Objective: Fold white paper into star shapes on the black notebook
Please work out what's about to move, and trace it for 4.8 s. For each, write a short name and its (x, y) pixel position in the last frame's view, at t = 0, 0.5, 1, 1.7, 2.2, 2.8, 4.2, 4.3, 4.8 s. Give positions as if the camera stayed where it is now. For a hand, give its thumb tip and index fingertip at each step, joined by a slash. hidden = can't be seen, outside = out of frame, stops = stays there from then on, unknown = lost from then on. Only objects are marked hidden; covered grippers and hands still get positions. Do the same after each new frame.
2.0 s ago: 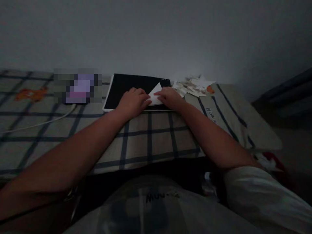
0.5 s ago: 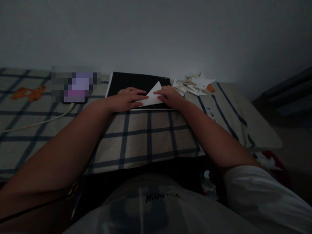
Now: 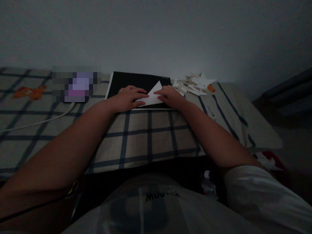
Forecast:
left hand: (143, 102)/(148, 97) (146, 105)/(157, 105) (147, 106)/(158, 105) (142, 103)/(152, 102) (146, 102)/(150, 100) (151, 106)/(154, 101) (161, 113)/(148, 100) (160, 113)/(148, 102) (161, 117)/(150, 100)
right hand: (158, 97)/(152, 94) (157, 97)/(152, 94) (157, 97)/(152, 95) (158, 99)/(154, 98) (162, 96)/(156, 94) (157, 99)/(154, 99) (156, 96)/(154, 97) (156, 95)/(152, 96) (156, 100)/(147, 99)

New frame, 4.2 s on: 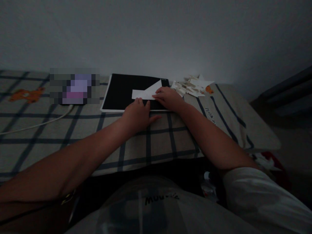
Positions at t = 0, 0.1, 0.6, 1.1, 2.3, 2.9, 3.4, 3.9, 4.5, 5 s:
right hand: (155, 97)/(153, 98) (155, 97)/(151, 97) (155, 101)/(145, 100) (154, 100)/(149, 101) (159, 100)/(153, 101) (158, 100)/(153, 102) (155, 102)/(149, 102) (155, 100)/(149, 101) (161, 100)/(159, 103) (165, 101)/(164, 101)

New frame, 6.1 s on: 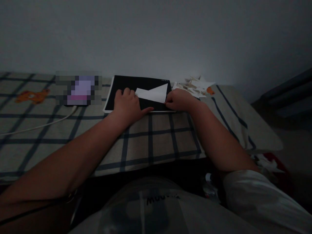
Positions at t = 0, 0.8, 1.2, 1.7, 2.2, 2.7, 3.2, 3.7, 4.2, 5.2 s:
white paper folded into a triangle: (155, 94) (154, 94) (154, 95) (152, 97) (153, 100) (154, 103) (149, 103) stops
left hand: (153, 106)/(140, 96) (150, 106)/(143, 101) (151, 107)/(153, 93) (153, 107)/(156, 103) (150, 106)/(152, 103) (151, 107)/(153, 104) (146, 103)/(141, 106) (150, 106)/(157, 100) (151, 106)/(153, 99) (149, 106)/(153, 96)
right hand: (167, 104)/(167, 106) (163, 103)/(160, 104) (161, 104)/(162, 105) (163, 99)/(161, 102) (160, 98)/(155, 96) (161, 99)/(156, 100) (164, 97)/(159, 100) (163, 100)/(156, 97) (162, 98)/(155, 98) (159, 96)/(155, 99)

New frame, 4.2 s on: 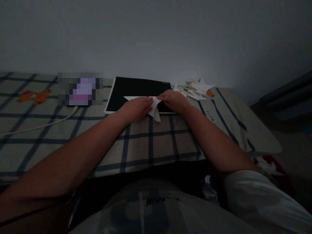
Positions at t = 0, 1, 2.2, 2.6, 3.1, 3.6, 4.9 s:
white paper folded into a triangle: (151, 105) (151, 106) (145, 101) (143, 99) (141, 98) (139, 97) (138, 96)
left hand: (151, 107)/(153, 101) (149, 107)/(154, 98) (149, 105)/(153, 97) (150, 104)/(153, 97) (148, 104)/(151, 96) stops

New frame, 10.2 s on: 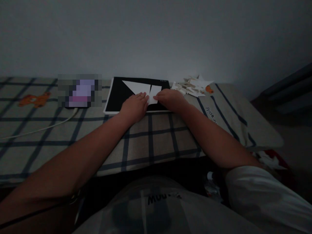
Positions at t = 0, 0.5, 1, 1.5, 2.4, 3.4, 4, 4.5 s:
white paper strip: (154, 95) (155, 95) (154, 94) (155, 95) (157, 94) (157, 94) (164, 88) (159, 95)
left hand: (147, 103)/(148, 96) (147, 103)/(149, 97) (147, 103)/(150, 97) (146, 103)/(148, 97) (154, 108)/(147, 96) (156, 110)/(148, 96) (144, 99)/(147, 90) (149, 104)/(152, 104)
right hand: (159, 99)/(155, 100) (159, 101)/(158, 104) (159, 100)/(155, 101) (159, 101)/(156, 103) (160, 102)/(158, 104) (162, 102)/(158, 104) (174, 71)/(175, 78) (161, 83)/(166, 87)

